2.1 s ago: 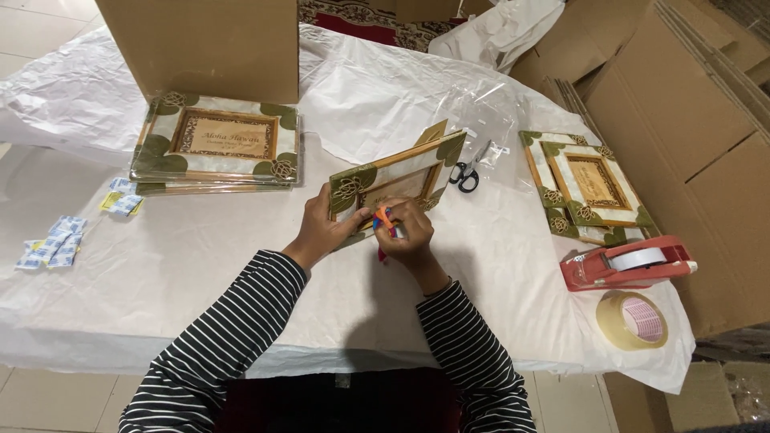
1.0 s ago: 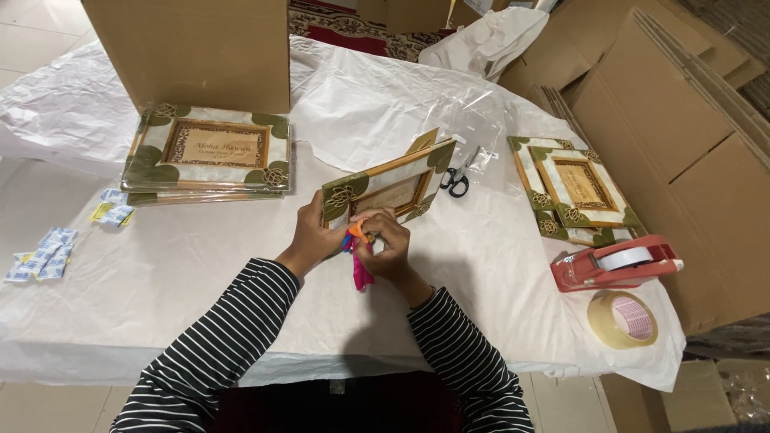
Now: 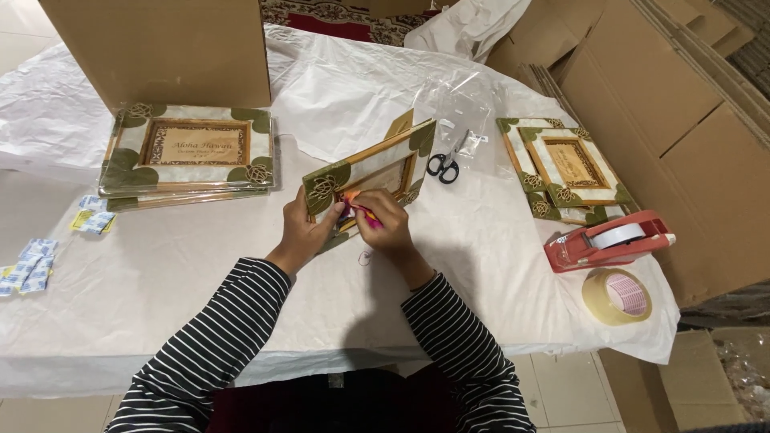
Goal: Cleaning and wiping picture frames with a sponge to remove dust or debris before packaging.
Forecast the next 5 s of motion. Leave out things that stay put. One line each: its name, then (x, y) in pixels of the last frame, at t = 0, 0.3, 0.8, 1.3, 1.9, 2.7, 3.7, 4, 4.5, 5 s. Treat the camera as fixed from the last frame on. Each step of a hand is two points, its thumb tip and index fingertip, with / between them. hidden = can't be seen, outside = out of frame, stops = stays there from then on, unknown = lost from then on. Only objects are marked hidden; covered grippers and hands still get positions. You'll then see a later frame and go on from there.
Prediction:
multicolored wiping cloth: (355, 208) (354, 223) (362, 212) (366, 199) (353, 202) (366, 217) (373, 189) (393, 184) (393, 183) (386, 189)
right hand: (357, 206)/(351, 206) (351, 222)/(345, 225) (364, 212)/(360, 213) (371, 194)/(363, 196) (359, 195)/(352, 199) (364, 209)/(361, 212) (375, 188)/(368, 179) (390, 181)/(388, 169) (390, 177)/(390, 169) (386, 187)/(382, 182)

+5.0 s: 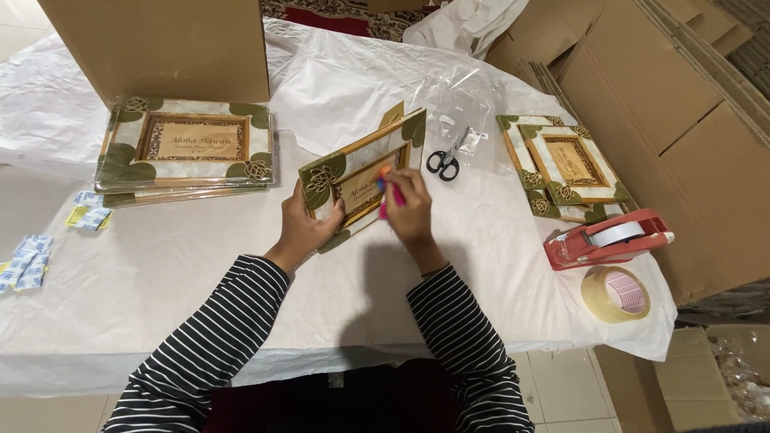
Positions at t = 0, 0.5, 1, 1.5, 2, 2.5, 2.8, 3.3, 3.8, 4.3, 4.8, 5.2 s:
multicolored wiping cloth: (387, 186) (400, 181) (399, 188) (399, 191) (396, 194) (367, 230) (396, 198) (379, 206) (374, 211) (391, 193) (356, 234) (395, 190)
right hand: (388, 184)/(384, 179) (397, 183)/(396, 179) (398, 189)/(398, 184) (399, 191)/(398, 186) (396, 195)/(392, 192) (352, 224)/(347, 224) (390, 198)/(388, 196) (374, 206)/(369, 206) (369, 210)/(365, 208) (393, 198)/(390, 194) (346, 225)/(342, 223) (398, 196)/(394, 193)

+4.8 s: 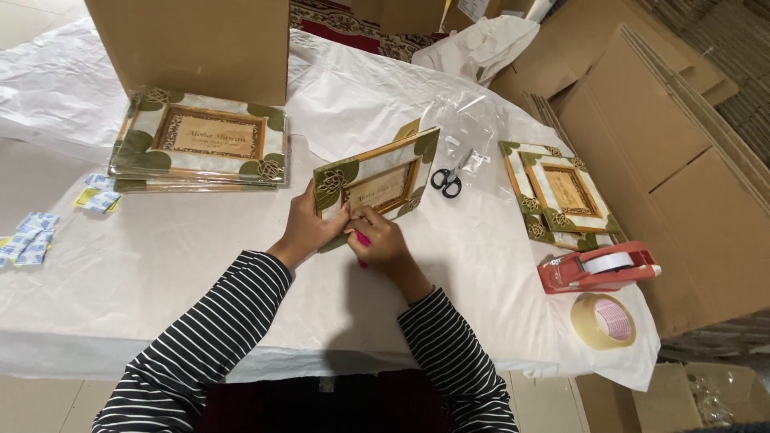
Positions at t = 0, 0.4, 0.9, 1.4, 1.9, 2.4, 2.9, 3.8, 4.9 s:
multicolored wiping cloth: (361, 241) (402, 202) (408, 193) (406, 201) (402, 216) (410, 208) (414, 212) (416, 208) (412, 217)
right hand: (352, 231)/(349, 229) (404, 208)/(400, 205) (414, 194)/(411, 187) (410, 194)/(411, 188) (405, 203)/(408, 196) (413, 195)/(417, 190) (418, 195)/(422, 191) (422, 195)/(424, 191) (416, 206)/(422, 204)

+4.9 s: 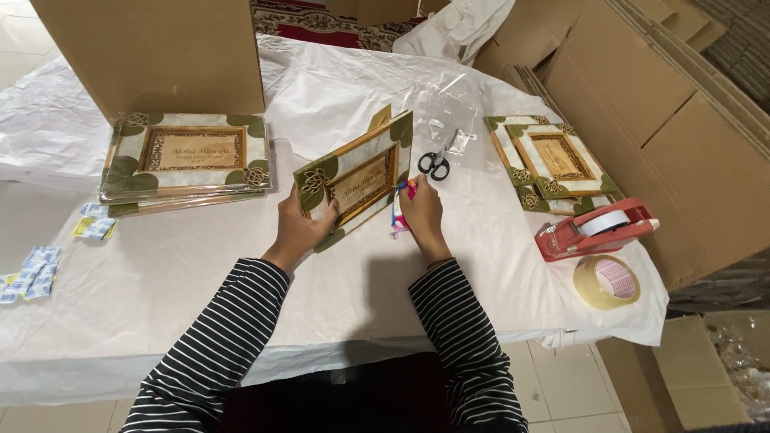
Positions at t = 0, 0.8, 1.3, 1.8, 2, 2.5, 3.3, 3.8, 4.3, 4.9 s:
green and white picture frame: (357, 180) (362, 182) (359, 180) (358, 180) (358, 179) (355, 176) (355, 176) (365, 176) (363, 175) (379, 181)
multicolored wiping cloth: (402, 203) (398, 215) (391, 213) (384, 205) (358, 223) (367, 210) (342, 231) (353, 208) (343, 234) (376, 205)
left hand: (336, 203)/(322, 186) (337, 205)/(325, 190) (336, 204)/(323, 188) (337, 203)/(324, 188) (339, 202)/(325, 186) (335, 198)/(320, 184) (335, 196)/(321, 181) (340, 203)/(329, 190) (345, 202)/(326, 189) (355, 214)/(342, 203)
right hand: (404, 192)/(409, 190) (396, 203)/(402, 198) (390, 200)/(393, 193) (379, 198)/(382, 192) (352, 221)/(353, 214) (358, 218)/(360, 204) (333, 230)/(332, 220) (346, 211)/(342, 198) (339, 231)/(334, 227) (381, 196)/(380, 198)

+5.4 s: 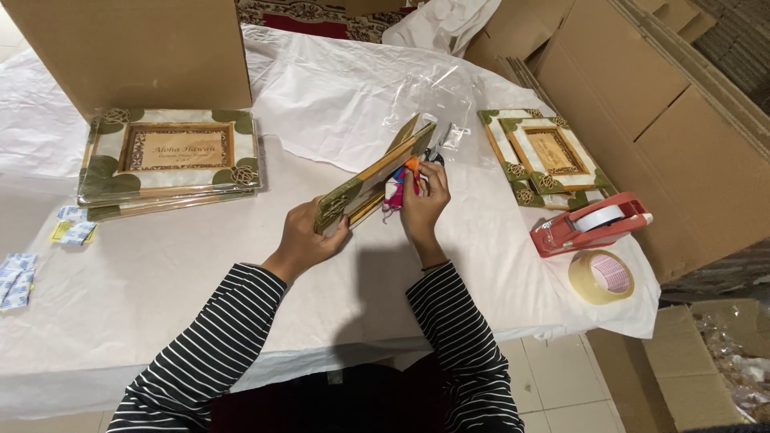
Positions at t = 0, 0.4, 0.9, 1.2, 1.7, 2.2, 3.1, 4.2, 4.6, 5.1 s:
green and white picture frame: (374, 182) (361, 176) (374, 184) (358, 177) (359, 176) (363, 177) (364, 181) (364, 177) (354, 179) (354, 179)
multicolored wiping cloth: (401, 185) (389, 197) (404, 187) (389, 199) (346, 233) (340, 226) (390, 174) (401, 174) (385, 189) (342, 231)
left hand: (346, 216)/(340, 204) (339, 209)/(330, 193) (350, 217)/(341, 208) (337, 205)/(324, 192) (340, 206)/(326, 195) (347, 209)/(329, 192) (351, 211)/(330, 197) (350, 207)/(339, 202) (338, 203)/(322, 191) (333, 198)/(320, 189)
right hand: (408, 170)/(413, 164) (394, 187)/(398, 179) (410, 174)/(415, 168) (394, 189)/(396, 180) (341, 227)/(338, 225) (339, 218)/(337, 216) (383, 180)/(399, 155) (404, 175)/(408, 161) (388, 194)/(384, 185) (340, 233)/(334, 225)

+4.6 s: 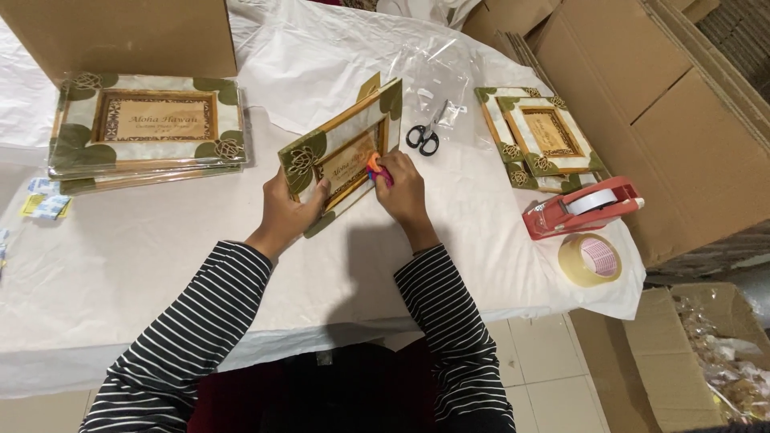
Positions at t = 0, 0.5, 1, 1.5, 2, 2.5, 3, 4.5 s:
green and white picture frame: (345, 156) (346, 157) (366, 160) (372, 165) (363, 156) (366, 161) (358, 161) (354, 162)
multicolored wiping cloth: (378, 168) (332, 211) (340, 200) (358, 197) (341, 196) (384, 169) (398, 160) (368, 191)
left hand: (329, 181)/(312, 169) (323, 177)/(309, 167) (357, 207)/(331, 181) (354, 212)/(337, 189) (345, 195)/(325, 185) (347, 191)/(326, 188) (333, 186)/(321, 184) (332, 186)/(316, 184)
right hand: (380, 173)/(377, 164) (330, 213)/(325, 205) (339, 197)/(337, 193) (360, 193)/(364, 188) (337, 198)/(343, 191) (376, 159)/(385, 156) (397, 156)/(399, 153) (360, 193)/(363, 183)

